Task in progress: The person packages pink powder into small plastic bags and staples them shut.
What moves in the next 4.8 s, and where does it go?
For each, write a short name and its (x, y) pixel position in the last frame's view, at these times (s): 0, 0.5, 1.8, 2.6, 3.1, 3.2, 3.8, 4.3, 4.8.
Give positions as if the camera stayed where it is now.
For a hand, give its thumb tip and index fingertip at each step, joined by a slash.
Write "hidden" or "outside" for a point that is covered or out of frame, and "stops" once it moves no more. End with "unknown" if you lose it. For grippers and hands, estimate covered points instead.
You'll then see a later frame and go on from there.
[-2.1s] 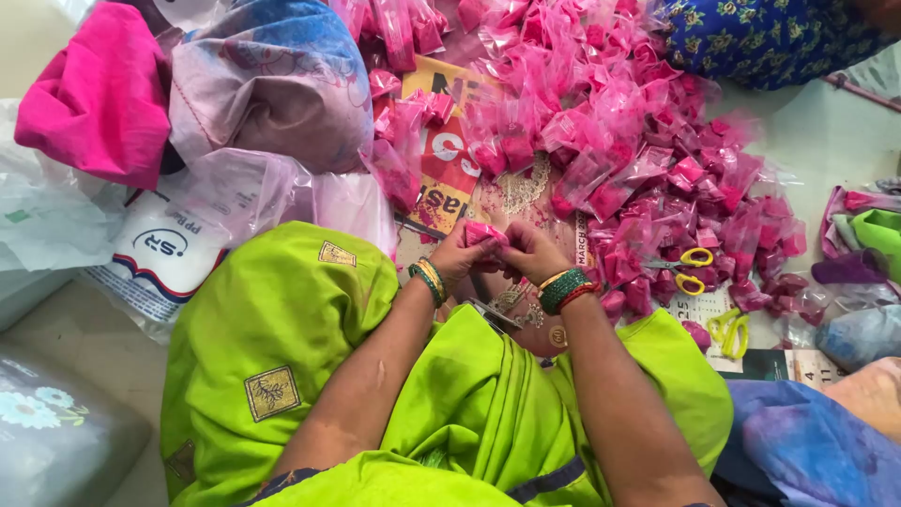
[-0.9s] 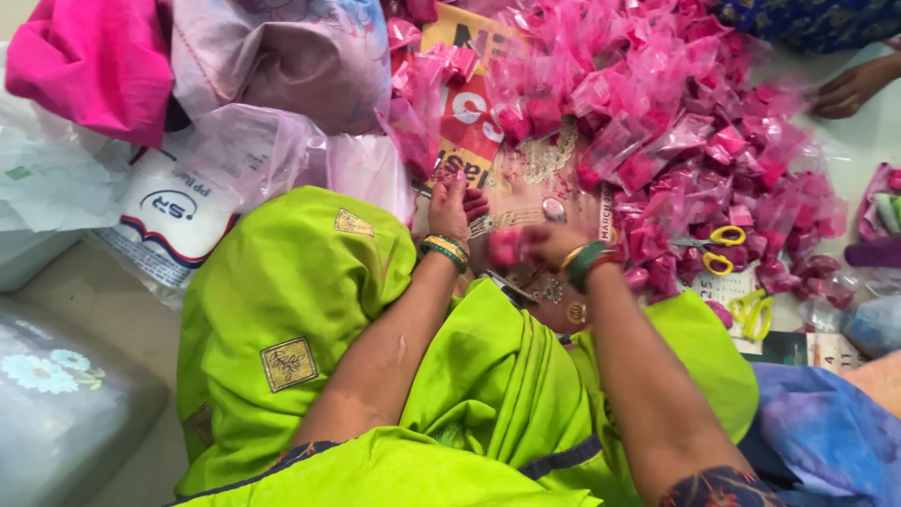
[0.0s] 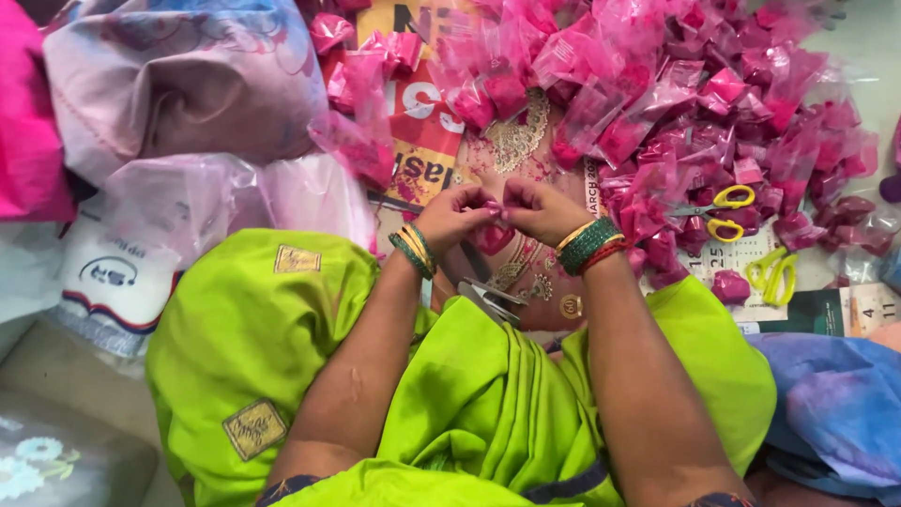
small folded pink powder packet: (491, 231) (490, 207) (479, 189) (471, 172) (485, 172) (486, 179) (489, 186) (485, 213) (489, 199)
left hand: (494, 211)/(496, 206) (480, 183)/(482, 185) (471, 183)/(469, 182) (464, 168)/(468, 157) (481, 162)/(488, 158) (480, 169)/(485, 169) (462, 191)/(461, 146) (430, 154)/(413, 138) (496, 192)/(507, 186)
right hand: (501, 216)/(507, 213) (503, 189)/(505, 184) (484, 185)/(504, 158) (557, 150)/(585, 124) (506, 164)/(503, 132) (508, 170)/(497, 146) (501, 183)/(506, 180) (501, 210)/(498, 204) (500, 200)/(488, 187)

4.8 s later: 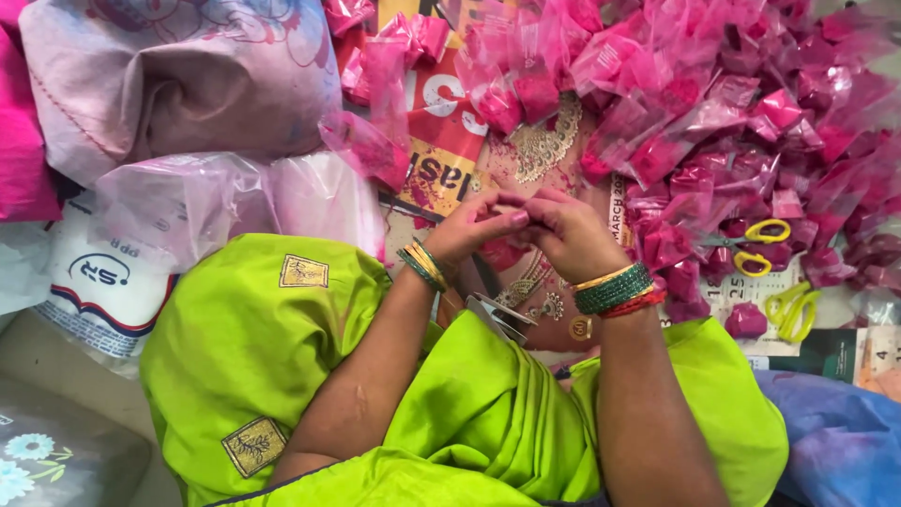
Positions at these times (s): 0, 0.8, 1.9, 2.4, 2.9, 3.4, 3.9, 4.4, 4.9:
small folded pink powder packet: (510, 225) (505, 225) (537, 253) (482, 207) (499, 205) (502, 205) (505, 211) (499, 212) (491, 212)
left hand: (518, 218)/(529, 207) (516, 249)/(529, 220) (545, 273)/(564, 236) (486, 186)/(497, 169) (496, 184)/(508, 178) (498, 180)/(513, 185) (506, 193)/(511, 195) (501, 191)/(510, 192) (483, 184)/(495, 185)
right hand: (522, 230)/(510, 215) (522, 217)/(527, 203) (543, 249)/(541, 227) (504, 179)/(504, 164) (518, 178)/(525, 174) (523, 186)/(517, 179) (511, 187)/(512, 159) (514, 187)/(510, 172) (507, 195)/(503, 183)

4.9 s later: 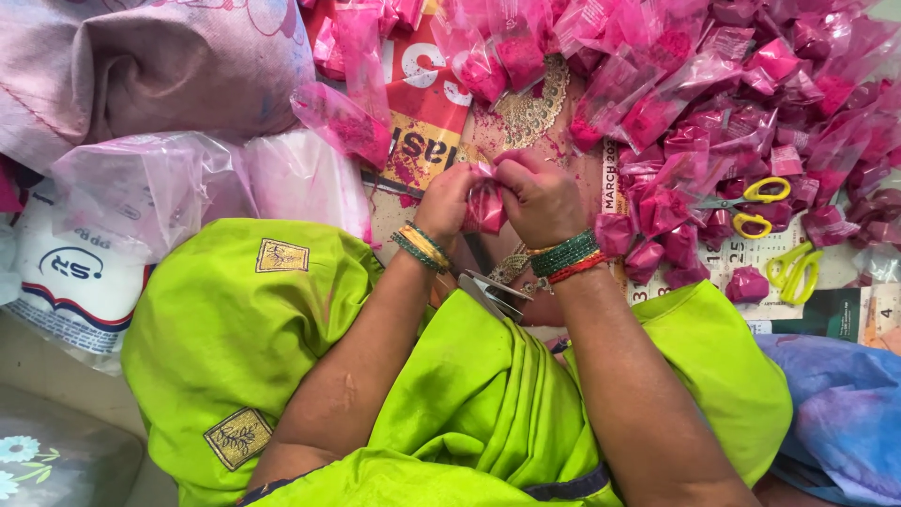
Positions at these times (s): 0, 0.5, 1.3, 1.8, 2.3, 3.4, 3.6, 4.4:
white and metal stapler: (494, 293) (494, 293) (494, 293) (494, 293) (494, 293) (494, 293) (494, 293) (564, 149)
left hand: (474, 171)/(488, 171) (489, 167)/(497, 168) (477, 168)/(483, 166) (482, 170)/(481, 174) (495, 176)/(490, 174) (488, 181)/(484, 170) (487, 174)/(481, 164) (488, 164)/(481, 160)
right hand: (499, 181)/(495, 169) (499, 179)/(499, 161) (510, 179)/(506, 175) (510, 187)/(500, 179) (502, 184)/(511, 176) (518, 208)/(525, 193) (483, 272)/(494, 249) (596, 134)/(594, 130)

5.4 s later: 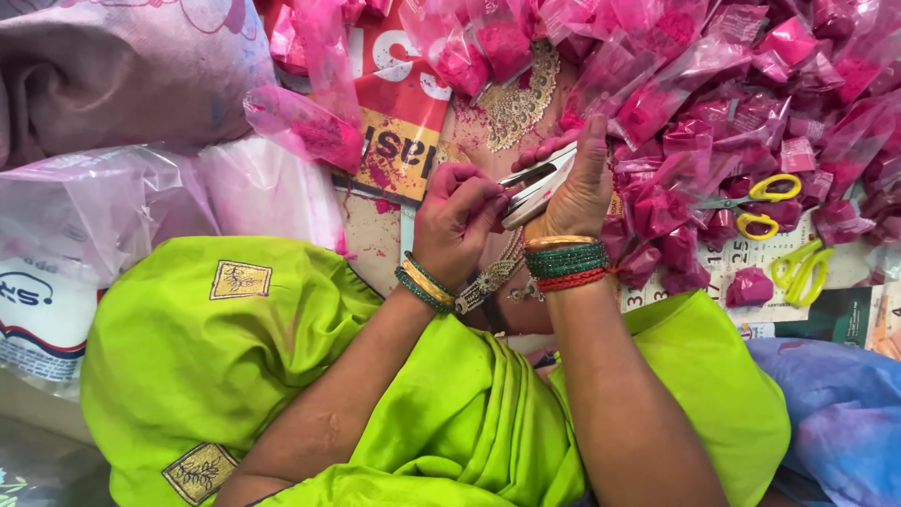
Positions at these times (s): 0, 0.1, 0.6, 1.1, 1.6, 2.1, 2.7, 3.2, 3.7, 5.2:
small folded pink powder packet: (498, 208) (499, 209) (499, 215) (502, 225) (501, 230) (499, 229) (511, 219) (515, 213) (511, 208) (434, 153)
white and metal stapler: (541, 184) (542, 185) (548, 193) (553, 196) (544, 199) (540, 200) (568, 187) (598, 175) (598, 174) hidden
left hand: (503, 200)/(497, 189) (502, 204)/(501, 191) (512, 217)/(507, 209) (518, 240)/(514, 195) (520, 238)/(504, 207) (516, 236)/(500, 216) (531, 234)/(517, 188) (517, 220)/(512, 202) (499, 193)/(503, 189) (451, 178)/(415, 144)
right hand: (606, 124)/(573, 141) (610, 123)/(574, 142) (626, 125)/(578, 159) (638, 128)/(588, 163) (621, 128)/(576, 166) (608, 127)/(564, 174) (645, 119)/(596, 153) (706, 121)/(663, 107) (698, 126)/(676, 107) (436, 286)/(438, 240)

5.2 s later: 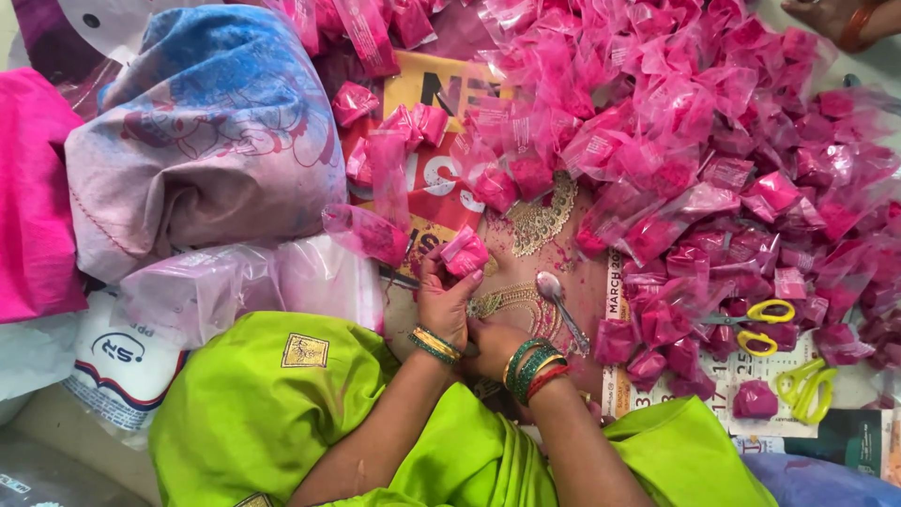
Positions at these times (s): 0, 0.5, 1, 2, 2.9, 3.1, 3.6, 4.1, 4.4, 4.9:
small folded pink powder packet: (463, 253) (447, 251) (439, 146) stops
clear bag of pink powder: (367, 234) (367, 234) (367, 234) (385, 221) (511, 284) (508, 268) (525, 274) (522, 266) (522, 267) (534, 272)
left hand: (477, 274)/(448, 244) (462, 262)/(442, 247) (488, 264)/(484, 237) (362, 231)/(359, 216) (517, 282)/(512, 270) (459, 219)/(466, 212) (511, 325)/(537, 283) (524, 303)/(522, 253) (525, 299)/(515, 251) (519, 303)/(520, 250)
right hand: (457, 369)/(462, 325) (458, 369)/(464, 330) (462, 370)/(463, 326) (510, 281)/(523, 271) (523, 291)/(516, 272) (536, 297)/(528, 287) (561, 271)/(556, 258) (548, 297)/(563, 241) (544, 288)/(572, 261) (551, 274)/(547, 259)

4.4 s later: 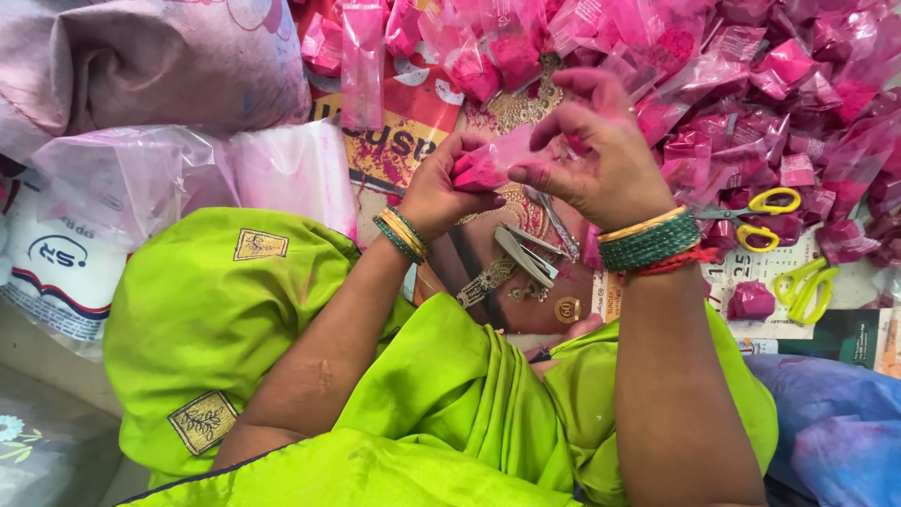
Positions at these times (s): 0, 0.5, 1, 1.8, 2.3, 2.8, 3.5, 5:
clear bag of pink powder: (496, 161) (508, 166) (518, 170) (511, 182) (514, 167) (521, 157) (513, 163) (498, 178)
left hand: (502, 204)/(490, 150) (493, 205)/(494, 146) (479, 180)/(484, 174) (473, 183)/(482, 170) (504, 200)/(493, 163) (498, 180)/(496, 150) (497, 176)/(508, 146) (500, 188)/(487, 184)
right hand: (515, 174)/(548, 142) (525, 162)/(522, 147) (525, 168)/(519, 154) (514, 174)/(513, 173) (534, 142)/(526, 150) (557, 127)/(535, 135) (541, 147)/(538, 126) (505, 180)/(510, 164)

